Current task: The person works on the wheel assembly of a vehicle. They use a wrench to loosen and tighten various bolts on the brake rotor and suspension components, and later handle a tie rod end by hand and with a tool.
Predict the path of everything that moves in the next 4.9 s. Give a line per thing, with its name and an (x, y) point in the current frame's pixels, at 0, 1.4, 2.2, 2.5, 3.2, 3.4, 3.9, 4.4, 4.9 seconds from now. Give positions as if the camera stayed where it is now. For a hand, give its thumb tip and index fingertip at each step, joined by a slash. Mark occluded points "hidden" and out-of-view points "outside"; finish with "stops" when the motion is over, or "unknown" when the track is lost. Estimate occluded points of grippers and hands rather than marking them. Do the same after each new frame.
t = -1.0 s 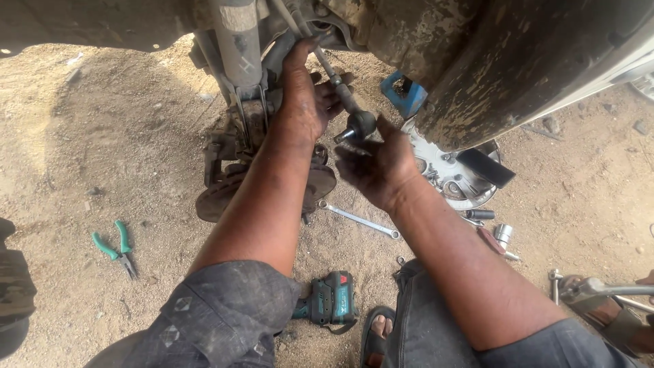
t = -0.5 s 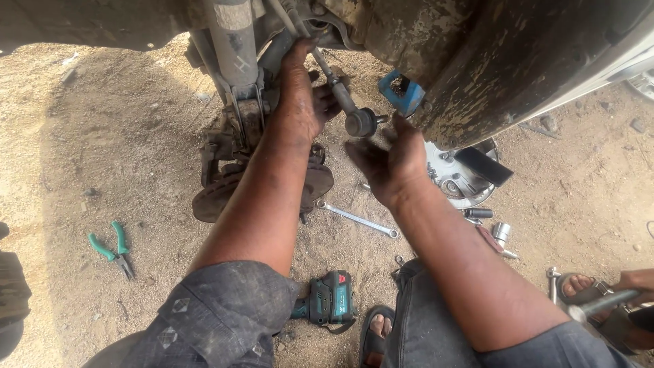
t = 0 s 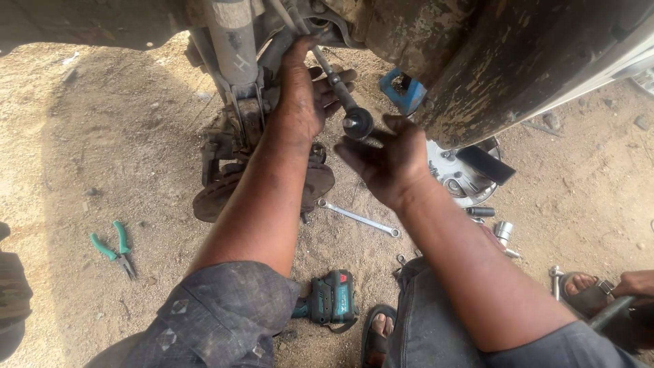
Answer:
left hand: (314, 40)/(312, 58) (319, 40)/(307, 54) (321, 36)/(318, 61) (317, 39)/(316, 60) (335, 64)/(332, 70) (334, 60)/(333, 66) (332, 67)/(334, 71) (332, 49)/(332, 56) (326, 42)/(324, 57)
right hand: (381, 123)/(362, 130) (357, 133)/(361, 105) (366, 116)/(357, 116) (396, 105)/(353, 124) (344, 120)/(364, 105) (388, 107)/(373, 113) (378, 123)/(352, 127) (371, 107)/(357, 127) (353, 113)/(354, 99)

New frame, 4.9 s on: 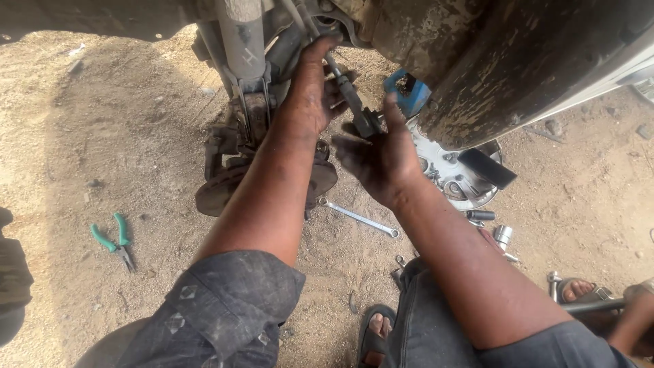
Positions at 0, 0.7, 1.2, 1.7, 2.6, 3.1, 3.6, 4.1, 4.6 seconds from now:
metal tie rod end with ball joint: (363, 119) (357, 117) (384, 109) (343, 109) (373, 112) (355, 110) (390, 128) (398, 111) (402, 111)
left hand: (337, 39)/(334, 55) (332, 44)/(332, 55) (346, 59)/(356, 53) (321, 63)/(317, 72) (340, 62)/(352, 65) (328, 42)/(321, 53) (349, 51)/(360, 58) (331, 58)/(345, 68) (347, 65)/(349, 66)
right hand: (361, 111)/(362, 97) (345, 129)/(370, 110) (369, 117)/(387, 102) (330, 123)/(346, 103) (378, 107)/(368, 105) (350, 110)/(351, 106) (378, 117)/(374, 114) (398, 81)/(387, 88) (397, 82)/(391, 89)

